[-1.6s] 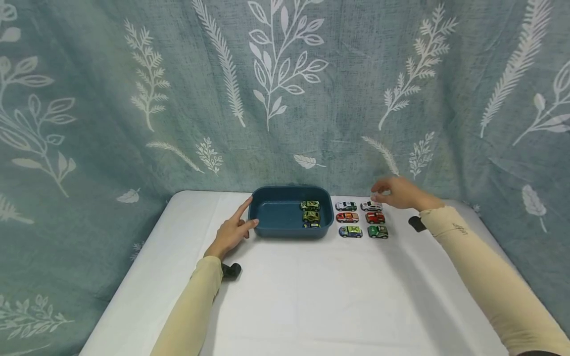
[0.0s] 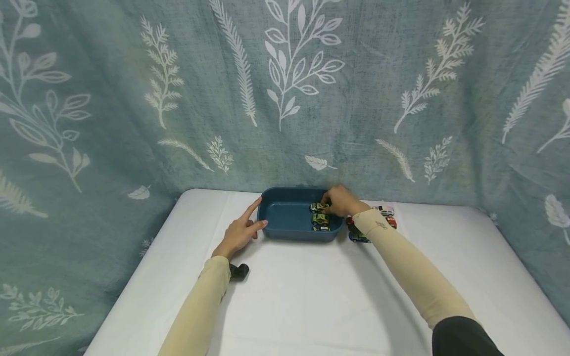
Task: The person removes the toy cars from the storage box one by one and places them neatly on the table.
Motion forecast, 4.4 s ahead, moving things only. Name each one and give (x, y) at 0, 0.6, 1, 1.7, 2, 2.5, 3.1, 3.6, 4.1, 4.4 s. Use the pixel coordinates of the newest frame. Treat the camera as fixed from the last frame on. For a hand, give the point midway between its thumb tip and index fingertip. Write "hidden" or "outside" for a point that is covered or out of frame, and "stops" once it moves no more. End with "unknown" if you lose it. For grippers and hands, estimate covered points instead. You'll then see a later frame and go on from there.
dark camouflage toy car: (319, 208) (324, 193) (339, 192) (384, 196) (408, 203) (413, 209) (411, 214) stops
right hand: (326, 207) (332, 192) (347, 191) (390, 195) (412, 203) (420, 208) (418, 212) (416, 208) (377, 192) (342, 198)

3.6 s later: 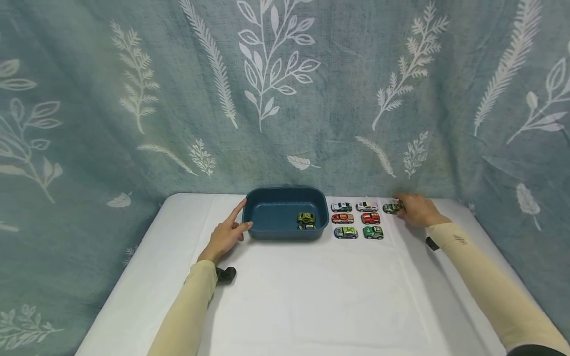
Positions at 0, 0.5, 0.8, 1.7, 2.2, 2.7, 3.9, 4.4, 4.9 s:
olive green toy car: (305, 217) (305, 217) (305, 217) (305, 216) (306, 217) (305, 202) (383, 198) (404, 214) (399, 218)
right hand: (399, 203) (359, 188) (326, 196) (307, 215) (309, 217) (310, 201) (381, 199) (402, 213) (397, 216)

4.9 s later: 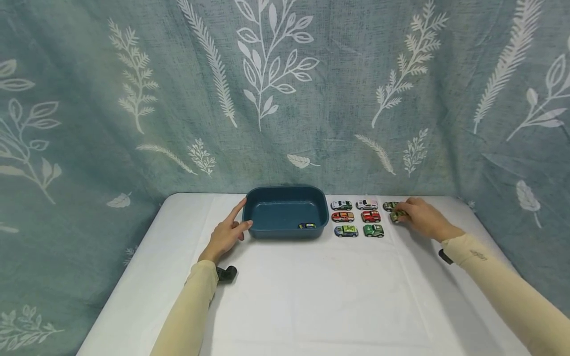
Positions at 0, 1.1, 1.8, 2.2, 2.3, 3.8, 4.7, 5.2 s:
blue and black toy car: (307, 225) (307, 225) (307, 225) (306, 226) (306, 226) (334, 198) (407, 225) (407, 231)
right hand: (397, 214) (362, 200) (312, 221) (314, 225) (314, 225) (338, 199) (410, 225) (410, 228)

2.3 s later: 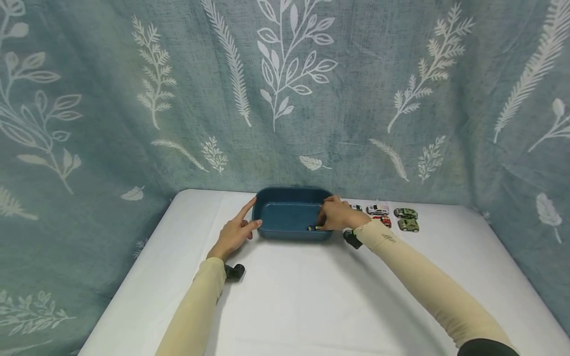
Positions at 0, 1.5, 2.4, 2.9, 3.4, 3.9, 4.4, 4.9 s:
blue and black toy car: (315, 228) (345, 202) (419, 232) (418, 238) (414, 241) stops
right hand: (323, 228) (349, 202) (422, 233) (422, 236) (416, 237) (415, 236) (417, 236) (420, 235)

